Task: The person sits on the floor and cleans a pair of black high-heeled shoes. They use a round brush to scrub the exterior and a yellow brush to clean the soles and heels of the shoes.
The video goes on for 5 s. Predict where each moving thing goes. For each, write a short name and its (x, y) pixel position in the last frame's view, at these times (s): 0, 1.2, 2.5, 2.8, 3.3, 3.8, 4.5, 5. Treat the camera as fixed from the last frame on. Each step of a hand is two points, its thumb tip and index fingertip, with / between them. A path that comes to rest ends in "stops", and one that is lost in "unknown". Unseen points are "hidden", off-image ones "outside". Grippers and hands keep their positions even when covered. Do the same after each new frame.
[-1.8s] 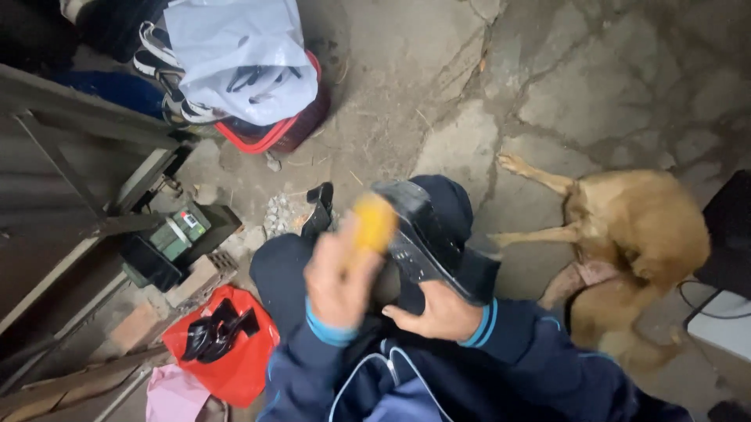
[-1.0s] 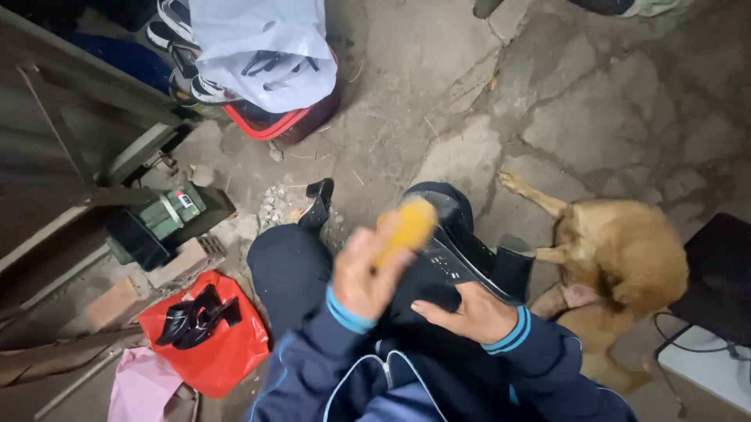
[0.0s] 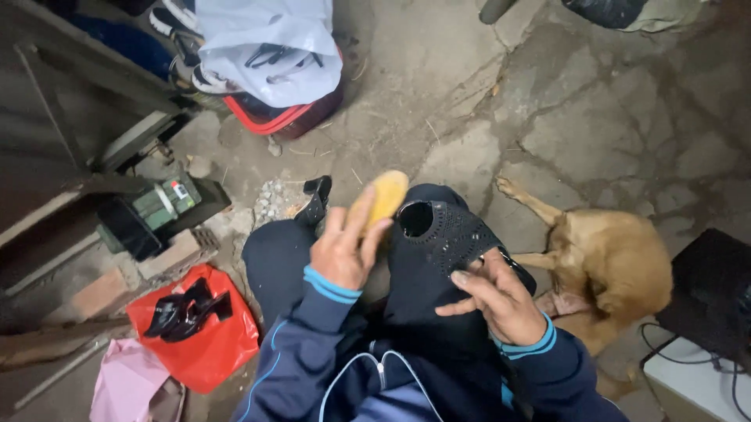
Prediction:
yellow wooden shoe brush: (381, 202) (448, 243) (374, 178) (376, 178) (360, 170) (387, 180) (422, 224) (445, 255)
black mesh high-heeled mule: (455, 238) (418, 221) (424, 229) (426, 233) (434, 229) (442, 229) (445, 235) (451, 212)
left hand: (384, 224)/(370, 191) (442, 269)/(440, 239) (393, 201)/(371, 161) (396, 199)/(385, 168) (384, 182)/(344, 147) (389, 204)/(375, 169) (415, 250)/(415, 209) (440, 274)/(443, 244)
right hand: (456, 277)/(452, 234) (473, 245)/(423, 233) (476, 246)/(440, 227) (467, 279)/(455, 257) (442, 239)/(429, 210) (450, 245)/(440, 217) (446, 251)/(435, 219) (456, 229)/(450, 206)

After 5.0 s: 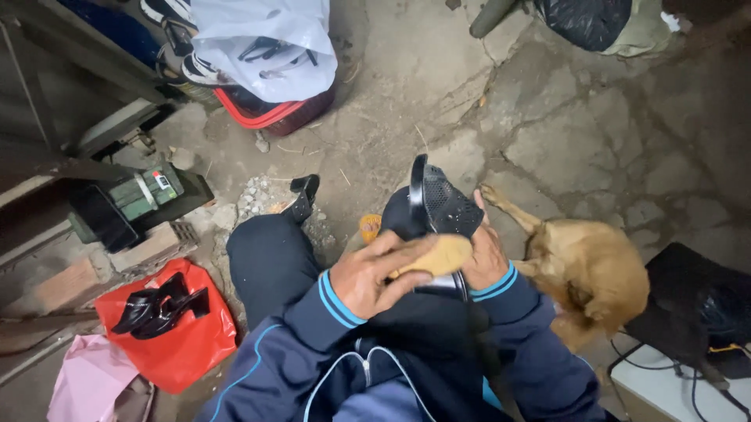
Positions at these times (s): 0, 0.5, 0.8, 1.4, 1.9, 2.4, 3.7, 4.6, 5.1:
yellow wooden shoe brush: (438, 257) (440, 242) (391, 241) (373, 229) (363, 231) (381, 251) (414, 281) (447, 271) (454, 240)
black mesh high-heeled mule: (444, 217) (478, 193) (515, 195) (469, 209) (407, 219) (442, 254) (451, 236) (480, 226) (479, 215)
left hand: (432, 275)/(436, 245) (438, 262)/(436, 229) (395, 263)/(382, 225) (399, 257)/(352, 198) (396, 257)/(380, 216) (407, 296)/(408, 283) (395, 314)/(399, 280) (419, 308)/(430, 271) (436, 267)/(447, 229)
right hand: (448, 234)/(443, 211) (443, 225)/(441, 196) (454, 218)/(454, 187) (430, 229)/(436, 191) (420, 256)/(406, 215) (503, 223)/(419, 208) (507, 215)/(438, 197) (543, 204)/(485, 187) (544, 188)/(472, 180)

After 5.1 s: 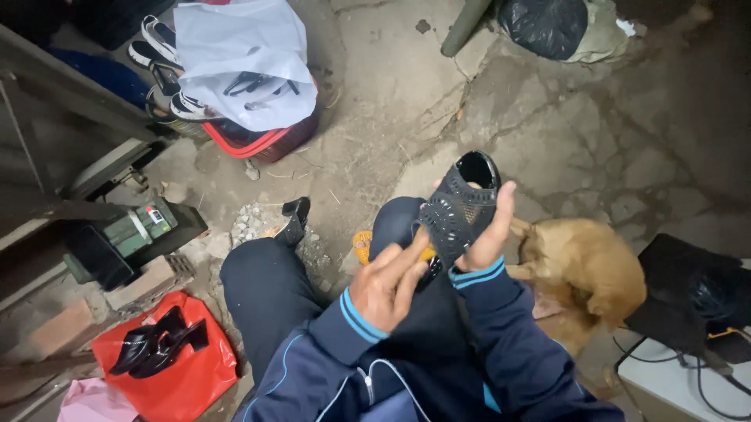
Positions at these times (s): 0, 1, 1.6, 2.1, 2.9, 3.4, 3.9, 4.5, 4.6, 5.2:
yellow wooden shoe brush: (434, 240) (348, 259) (419, 232) (405, 266) (404, 255) (393, 282) (420, 259) (420, 261) (432, 264) (390, 269)
black mesh high-heeled mule: (455, 216) (461, 197) (425, 225) (444, 225) (433, 227) (484, 208) (436, 233) (443, 222) (467, 211) (517, 200)
left hand: (419, 268)/(426, 231) (331, 305)/(332, 274) (397, 278)/(402, 250) (389, 304)/(392, 267) (392, 284)/(396, 250) (365, 321)/(373, 290) (402, 288)/(409, 255) (406, 287)/(413, 253) (403, 301)/(415, 268) (362, 313)/(368, 282)
right hand: (511, 185)/(446, 184) (523, 176)/(472, 163) (474, 198)/(410, 196) (498, 204)/(440, 187) (487, 197)/(425, 191) (541, 179)/(491, 164) (488, 200)/(410, 200) (494, 193)/(437, 182) (521, 184)/(462, 172) (576, 181)/(527, 160)

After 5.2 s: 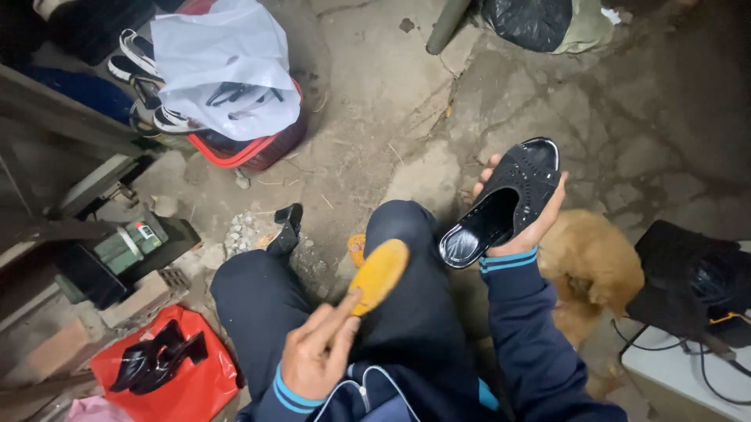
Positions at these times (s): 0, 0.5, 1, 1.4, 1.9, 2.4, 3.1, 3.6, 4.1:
yellow wooden shoe brush: (378, 277) (424, 254) (406, 265) (395, 276) (391, 282) (388, 280) (358, 224) (351, 224) (263, 252)
black mesh high-heeled mule: (505, 199) (436, 237) (442, 228) (416, 238) (441, 216) (407, 239) (417, 297) (420, 295) (395, 244)
left hand: (351, 323)/(356, 291) (406, 290)/(411, 264) (391, 300)/(396, 267) (383, 304)/(388, 273) (365, 324)/(369, 291) (372, 311)/(376, 278) (349, 259)/(334, 235) (338, 260)/(326, 237) (311, 284)/(308, 280)
right hand: (562, 177)/(512, 157) (486, 215)/(414, 212) (500, 207)/(434, 199) (469, 205)/(402, 208) (494, 191)/(438, 185) (460, 200)/(397, 205) (413, 231)/(383, 254) (419, 226)/(410, 233) (435, 203)/(402, 209)

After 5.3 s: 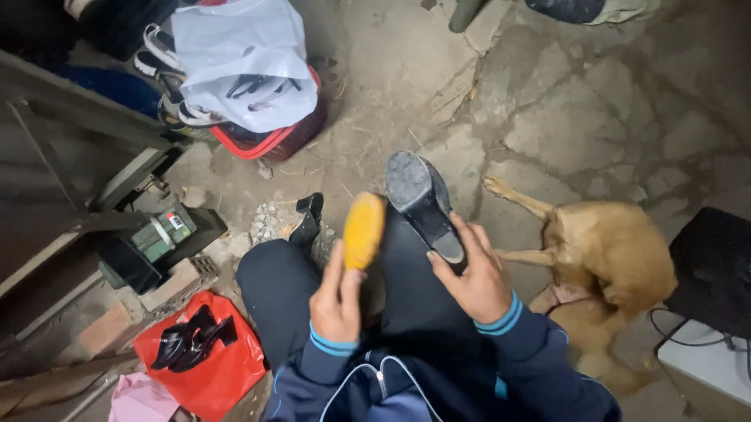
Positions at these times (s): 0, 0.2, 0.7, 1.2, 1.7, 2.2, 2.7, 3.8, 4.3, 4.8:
yellow wooden shoe brush: (363, 233) (402, 228) (409, 205) (385, 195) (396, 248) (362, 261) (404, 213) (400, 216) (380, 188) (371, 183)
black mesh high-heeled mule: (425, 209) (420, 208) (411, 208) (414, 216) (413, 204) (417, 211) (426, 225) (437, 227) (437, 216) (438, 214)
left hand: (351, 271)/(339, 242) (378, 261)/(386, 238) (377, 240)/(384, 220) (365, 232)/(364, 207) (369, 278)/(376, 255) (341, 293)/(345, 272) (378, 247)/(375, 233) (378, 263)/(382, 253) (365, 233)/(360, 207) (362, 224)/(356, 202)
right hand: (431, 256)/(450, 214) (425, 257)/(443, 213) (430, 253)/(439, 210) (430, 256)/(436, 210) (429, 253)/(444, 207) (431, 257)/(446, 213) (443, 265)/(450, 217) (451, 246)/(439, 223) (471, 233)/(450, 232) (478, 232)/(447, 246)

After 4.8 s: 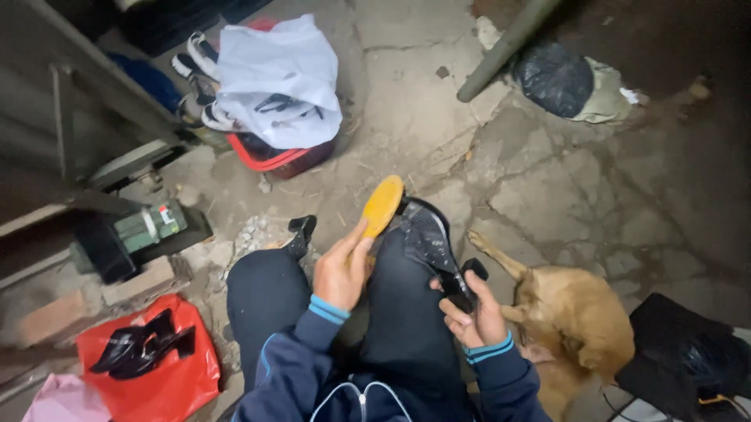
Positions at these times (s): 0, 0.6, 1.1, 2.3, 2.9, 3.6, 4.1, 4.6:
yellow wooden shoe brush: (381, 207) (429, 245) (390, 224) (402, 230) (388, 222) (384, 226) (396, 241) (380, 234)
black mesh high-heeled mule: (434, 249) (433, 256) (427, 257) (426, 270) (429, 266) (433, 269) (437, 265) (436, 260)
left hand: (367, 243)/(364, 222) (395, 285)/(407, 282) (367, 264)/(367, 238) (382, 267)/(382, 240) (365, 256)/(368, 237) (361, 257)/(360, 245) (367, 270)/(366, 264) (363, 267)/(361, 253)
right hand: (468, 271)/(438, 279) (460, 272)/(428, 265) (457, 291)/(448, 267) (418, 326)/(448, 272) (429, 306)/(452, 265) (427, 304)/(451, 260) (431, 296)/(458, 254) (431, 294)/(456, 253)

